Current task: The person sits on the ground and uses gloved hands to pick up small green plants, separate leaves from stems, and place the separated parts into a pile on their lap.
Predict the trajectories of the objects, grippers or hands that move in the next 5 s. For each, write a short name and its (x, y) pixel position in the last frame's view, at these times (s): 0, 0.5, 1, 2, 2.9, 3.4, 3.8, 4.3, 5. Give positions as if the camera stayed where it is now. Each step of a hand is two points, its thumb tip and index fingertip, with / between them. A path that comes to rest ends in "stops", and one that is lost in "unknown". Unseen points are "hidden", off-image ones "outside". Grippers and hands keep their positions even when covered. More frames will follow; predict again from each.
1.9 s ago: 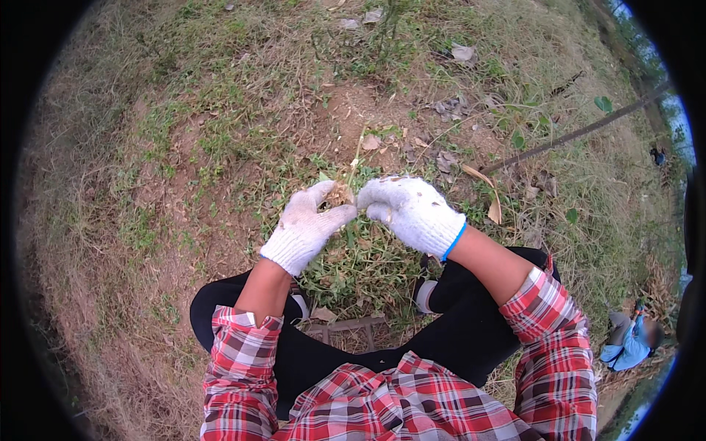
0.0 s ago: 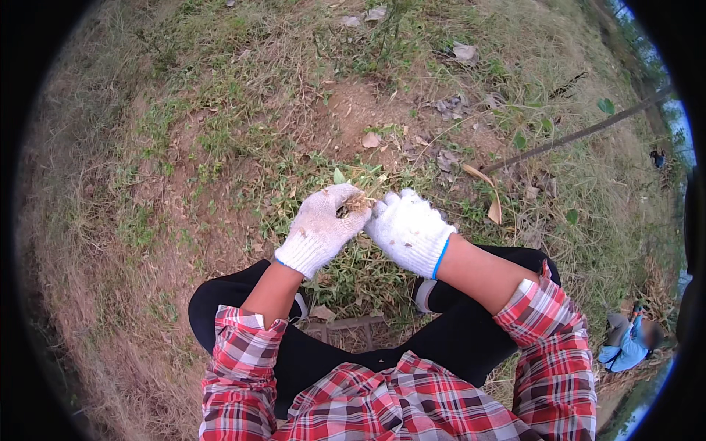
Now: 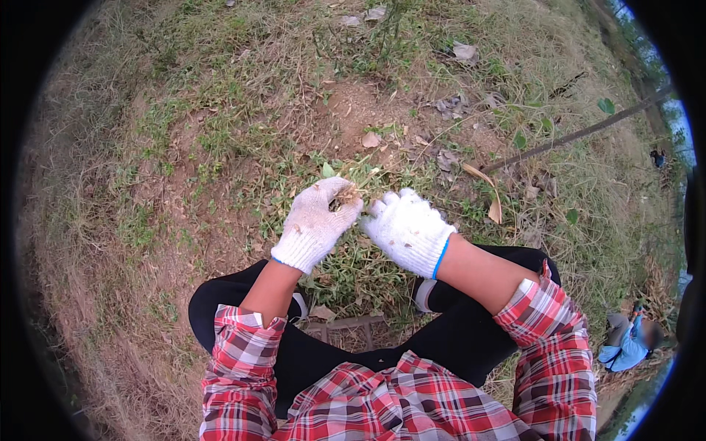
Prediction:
bunch of leafy green plants with tan stems: (346, 195) (356, 206) (314, 177) (328, 190) (301, 177) (359, 218) (343, 200) (361, 223) (364, 217)
left hand: (358, 203)/(344, 189) (366, 219)/(358, 202) (328, 184)/(315, 169) (338, 198)/(323, 183) (312, 182)/(296, 169) (367, 231)/(357, 218) (355, 207)/(336, 190) (372, 233)/(359, 218) (377, 226)/(361, 211)
right hand: (383, 234)/(379, 226) (377, 240)/(375, 233) (373, 242)/(368, 233) (367, 245)/(361, 231) (372, 249)/(364, 235) (380, 240)/(376, 235) (377, 249)/(374, 241) (382, 249)/(378, 243) (391, 243)/(386, 235)

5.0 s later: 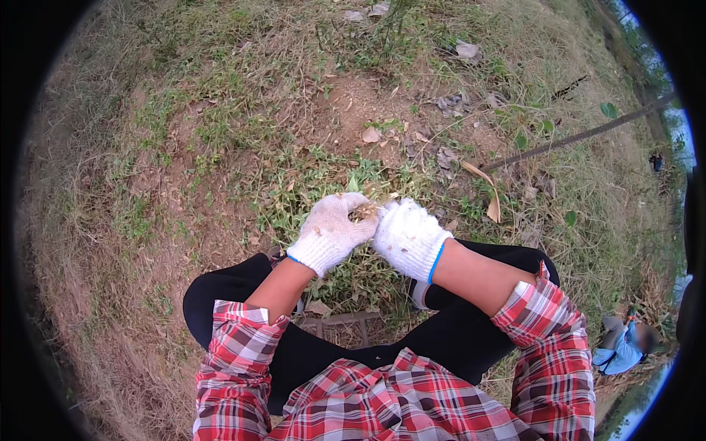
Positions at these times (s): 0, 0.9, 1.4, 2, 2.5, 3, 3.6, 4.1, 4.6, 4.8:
bunch of leafy green plants with tan stems: (364, 212) (329, 188) (354, 201) (351, 198) (351, 197) (306, 168) (350, 199) (315, 174) (346, 202) (327, 185)
left hand: (377, 220)/(361, 205) (345, 197)/(326, 185) (367, 216)/(344, 199) (367, 211)/(350, 199) (365, 209)/(353, 200) (321, 178)/(308, 161) (356, 211)/(353, 192) (328, 178)/(317, 168) (358, 212)/(348, 196) (342, 193)/(327, 178)
right hand: (390, 238)/(385, 230) (378, 234)/(367, 224) (376, 235)/(363, 218) (376, 233)/(370, 221) (376, 229)/(368, 214) (380, 229)/(363, 216) (370, 235)/(369, 226) (370, 235)/(360, 223) (367, 244)/(364, 235) (369, 240)/(363, 231)

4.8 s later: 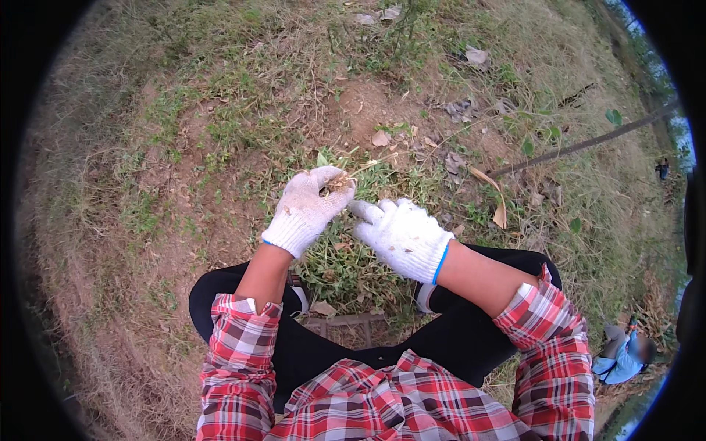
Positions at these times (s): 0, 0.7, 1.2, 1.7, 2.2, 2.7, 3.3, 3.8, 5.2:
bunch of leafy green plants with tan stems: (338, 185) (341, 187) (363, 208) (393, 233) (395, 238) (387, 224) (389, 237) (364, 206) (382, 228)
left hand: (351, 193)/(337, 178) (353, 198)/(338, 181) (372, 220)/(369, 204) (401, 244)/(401, 224) (403, 249)/(403, 232) (395, 235)/(391, 221) (396, 255)/(399, 233) (374, 220)/(366, 202) (392, 243)/(387, 226)
right hand: (376, 241)/(371, 232) (381, 236)/(370, 225) (392, 244)/(389, 237) (381, 249)/(371, 240) (376, 257)/(362, 246) (383, 252)/(377, 246) (382, 253)/(371, 245) (392, 247)/(389, 243) (391, 241)/(387, 235)

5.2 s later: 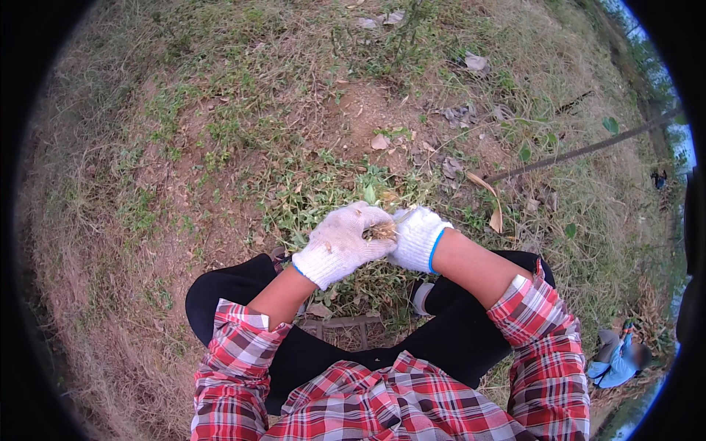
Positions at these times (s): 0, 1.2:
bunch of leafy green plants with tan stems: (381, 232) (338, 184)
left hand: (392, 246)/(386, 230) (350, 188)/(351, 181)
right hand: (389, 244)/(385, 238) (368, 200)/(365, 172)

